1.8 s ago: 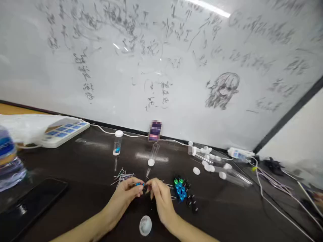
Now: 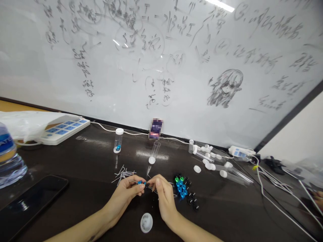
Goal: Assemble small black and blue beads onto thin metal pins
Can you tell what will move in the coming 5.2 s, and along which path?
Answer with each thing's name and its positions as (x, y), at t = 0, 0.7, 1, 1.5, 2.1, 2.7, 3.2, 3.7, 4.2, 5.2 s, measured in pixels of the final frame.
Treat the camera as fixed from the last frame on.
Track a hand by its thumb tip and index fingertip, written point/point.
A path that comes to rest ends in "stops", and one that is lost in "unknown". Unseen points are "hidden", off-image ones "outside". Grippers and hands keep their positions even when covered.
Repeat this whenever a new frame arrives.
right hand: (159, 179)/(148, 185) (159, 179)/(150, 186) (158, 179)/(148, 186) (156, 181)/(148, 186) (155, 181)/(148, 186) (155, 180)/(147, 186) (157, 180)/(148, 185) (156, 180)/(148, 185) (147, 186)/(146, 184) (146, 186)/(146, 185)

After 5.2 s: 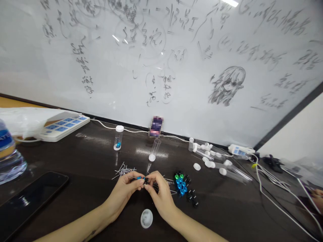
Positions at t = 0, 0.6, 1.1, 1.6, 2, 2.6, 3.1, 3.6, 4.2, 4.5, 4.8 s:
right hand: (146, 183)/(146, 182) (147, 182)/(147, 188) (147, 184)/(147, 187) (146, 184)/(147, 186) (147, 183)/(147, 192) (146, 186)/(148, 186) (146, 187)/(147, 185) (146, 185)/(148, 180) (148, 182)/(147, 187) (147, 183)/(147, 181) (146, 182)/(146, 180)

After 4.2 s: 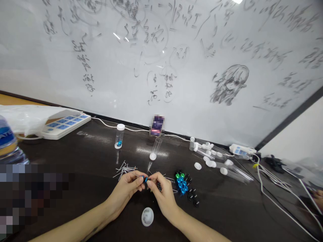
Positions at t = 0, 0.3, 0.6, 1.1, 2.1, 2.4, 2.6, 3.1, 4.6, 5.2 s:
blue and black bead piece on a metal pin: (145, 179) (145, 179) (146, 178) (147, 181) (154, 180) (153, 176) (151, 175) (151, 175) (150, 175) (152, 178)
left hand: (144, 178)/(147, 177) (144, 178)/(146, 177) (144, 177)/(147, 176) (147, 179)/(148, 180) (154, 176)/(153, 179) (153, 175)/(151, 176) (151, 174)/(150, 175) (151, 174)/(150, 176) (149, 172)/(149, 175) (152, 176)/(151, 178)
right hand: (149, 181)/(148, 185) (148, 182)/(148, 180) (148, 181)/(147, 179) (150, 180)/(148, 181) (159, 178)/(156, 183) (157, 178)/(154, 179) (155, 177)/(152, 177) (154, 177)/(151, 177) (153, 175)/(153, 178) (156, 174)/(154, 186)

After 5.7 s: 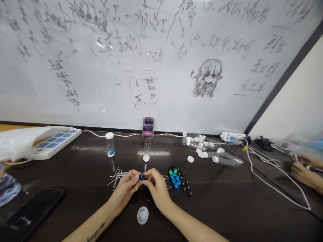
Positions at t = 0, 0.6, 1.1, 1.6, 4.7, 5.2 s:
blue and black bead piece on a metal pin: (142, 177) (142, 178) (142, 178) (141, 179) (147, 170) (142, 178)
left hand: (140, 175)/(141, 177) (140, 175)/(140, 178) (140, 176)/(141, 179) (140, 174)/(140, 178) (144, 190)/(147, 176) (142, 180)/(144, 177)
right hand: (145, 181)/(144, 179) (146, 174)/(146, 183) (146, 176)/(146, 187) (143, 180)/(144, 181) (152, 170)/(150, 172) (146, 176)/(145, 176)

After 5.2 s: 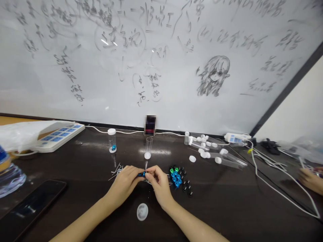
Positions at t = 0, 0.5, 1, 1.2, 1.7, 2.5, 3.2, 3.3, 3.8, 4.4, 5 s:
blue and black bead piece on a metal pin: (143, 174) (141, 174) (141, 173) (140, 172) (141, 173) (141, 175) (145, 175) (145, 174) (144, 175) (145, 178) (147, 180)
right hand: (147, 173)/(146, 173) (153, 169)/(146, 170) (153, 170)/(145, 170) (154, 169)/(144, 173) (153, 170)/(143, 170) (161, 162)/(157, 155) (150, 130)/(150, 120) (151, 128)/(152, 118) (164, 134)/(161, 126) (154, 179)/(149, 173) (151, 181)/(150, 183)

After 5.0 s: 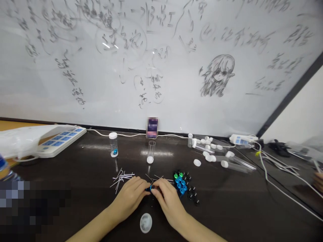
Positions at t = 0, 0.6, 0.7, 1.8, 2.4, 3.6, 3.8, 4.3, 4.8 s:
right hand: (155, 189)/(153, 192) (154, 193)/(152, 193) (154, 191)/(153, 194) (157, 188)/(152, 186) (159, 188)/(152, 188) (159, 188)/(152, 187) (159, 188)/(152, 185) stops

